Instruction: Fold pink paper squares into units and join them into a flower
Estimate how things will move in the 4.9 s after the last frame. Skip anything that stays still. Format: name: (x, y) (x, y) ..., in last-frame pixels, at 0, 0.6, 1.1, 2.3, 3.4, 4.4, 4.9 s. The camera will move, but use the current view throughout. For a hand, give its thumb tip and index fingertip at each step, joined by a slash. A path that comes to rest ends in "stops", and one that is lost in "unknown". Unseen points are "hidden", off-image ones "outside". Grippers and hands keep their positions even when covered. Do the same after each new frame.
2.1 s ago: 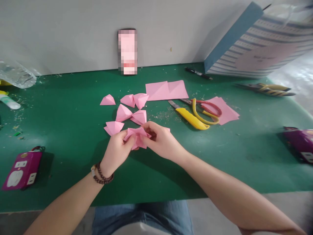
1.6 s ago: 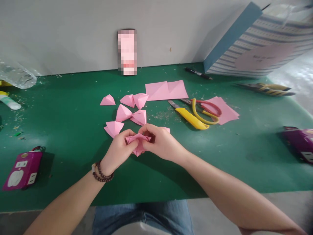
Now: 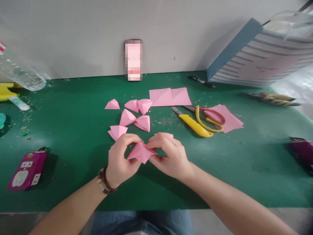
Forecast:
partly folded pink paper unit: (142, 153) (140, 146) (138, 150) (140, 146) (141, 147) (143, 152) (143, 153)
left hand: (142, 149)/(142, 141) (138, 144)/(142, 142) (142, 145)/(144, 144) (137, 140)/(138, 143) (140, 141)/(142, 144) (142, 144)/(138, 151) (143, 145)/(140, 152)
right hand: (151, 148)/(148, 150) (144, 145)/(144, 141) (147, 146)/(144, 149) (145, 137)/(145, 141) (147, 140)/(146, 144) (148, 145)/(152, 149) (150, 146)/(153, 151)

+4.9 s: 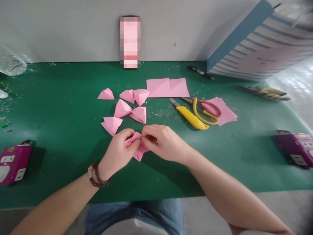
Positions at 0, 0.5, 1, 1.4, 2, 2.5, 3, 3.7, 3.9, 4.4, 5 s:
partly folded pink paper unit: (138, 145) (138, 144) (138, 144) (139, 146) (138, 144) (138, 146) (138, 146) (136, 144) (132, 136) (141, 144) (139, 147)
left hand: (139, 137)/(135, 145) (139, 137)/(135, 144) (138, 135)/(135, 143) (141, 138)/(138, 144) (140, 139)/(140, 144) (141, 140)/(141, 143) (141, 140)/(136, 147) (136, 141)/(140, 138) (134, 132)/(135, 129) (148, 147)/(147, 131) (138, 143)/(145, 139)
right hand: (146, 138)/(148, 144) (146, 137)/(143, 140) (147, 135)/(150, 142) (147, 140)/(153, 145) (149, 137)/(152, 145) (145, 139)/(153, 147) (146, 139)/(152, 146) (139, 137)/(145, 137) (140, 136)/(145, 135) (148, 139)/(149, 141) (145, 141)/(144, 141)

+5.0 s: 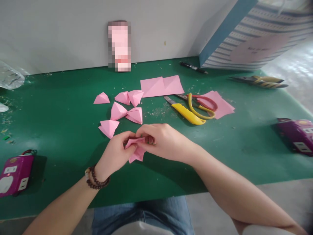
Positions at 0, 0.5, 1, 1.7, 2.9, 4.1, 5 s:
partly folded pink paper unit: (136, 148) (137, 148) (140, 145) (141, 143) (139, 145) (140, 149) (140, 151)
left hand: (135, 144)/(141, 140) (138, 142)/(142, 137) (138, 138)/(148, 134) (139, 139)/(145, 142) (138, 140)/(145, 138) (141, 139)/(142, 151) (140, 138)/(145, 142)
right hand: (142, 141)/(140, 141) (145, 138)/(144, 139) (149, 136)/(146, 137) (146, 133)/(147, 135) (146, 142)/(141, 140) (143, 133)/(143, 142) (145, 138)/(142, 143)

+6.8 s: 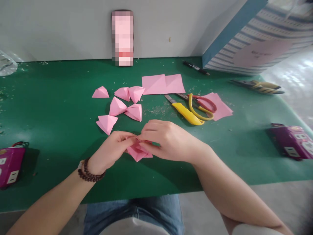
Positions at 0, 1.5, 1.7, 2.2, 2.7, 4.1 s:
partly folded pink paper unit: (138, 150) (138, 149) (138, 150) (137, 149) (138, 149) (138, 136)
left hand: (140, 139)/(144, 145) (139, 138)/(141, 142) (139, 138)/(142, 144) (140, 139)/(139, 143) (139, 139)/(138, 141) (132, 129)/(139, 138)
right hand: (142, 140)/(144, 146) (146, 136)/(146, 140) (146, 138)/(146, 142) (146, 137)/(145, 141) (141, 135)/(141, 140) (146, 122)/(144, 127)

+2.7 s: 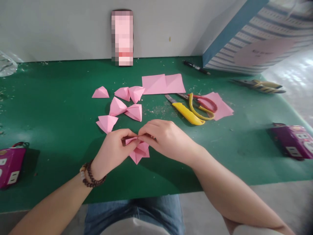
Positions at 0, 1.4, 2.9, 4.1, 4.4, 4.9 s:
partly folded pink paper unit: (138, 149) (138, 136) (136, 139) (136, 145) (133, 141) (136, 144)
left hand: (139, 139)/(138, 141) (132, 129)/(139, 139) (140, 140)/(140, 134) (137, 139)/(139, 136) (136, 135)/(136, 132) (136, 136)/(137, 135)
right hand: (141, 135)/(141, 140) (146, 122)/(145, 127) (143, 128)/(140, 133) (140, 134)/(139, 138) (142, 135)/(138, 130) (143, 131)/(140, 135)

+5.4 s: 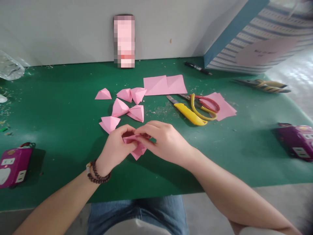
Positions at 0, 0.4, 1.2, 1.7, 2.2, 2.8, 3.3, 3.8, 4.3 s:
partly folded pink paper unit: (136, 146) (138, 143) (138, 141) (139, 141) (140, 143) (139, 144) (140, 143) (134, 131) (138, 139)
left hand: (137, 141)/(140, 137) (138, 134)/(138, 136) (136, 131)/(138, 132) (134, 130)/(138, 131) (138, 133)/(141, 133) (138, 135)/(140, 136) (136, 133)/(139, 135) (127, 126)/(127, 129) (135, 131)/(131, 135)
right hand: (140, 135)/(137, 137) (144, 131)/(138, 134) (147, 133)/(138, 133) (149, 128)/(142, 128) (147, 131)/(146, 137) (147, 133)/(146, 139) (146, 131)/(144, 136) (145, 131)/(142, 134) (146, 133)/(142, 139)

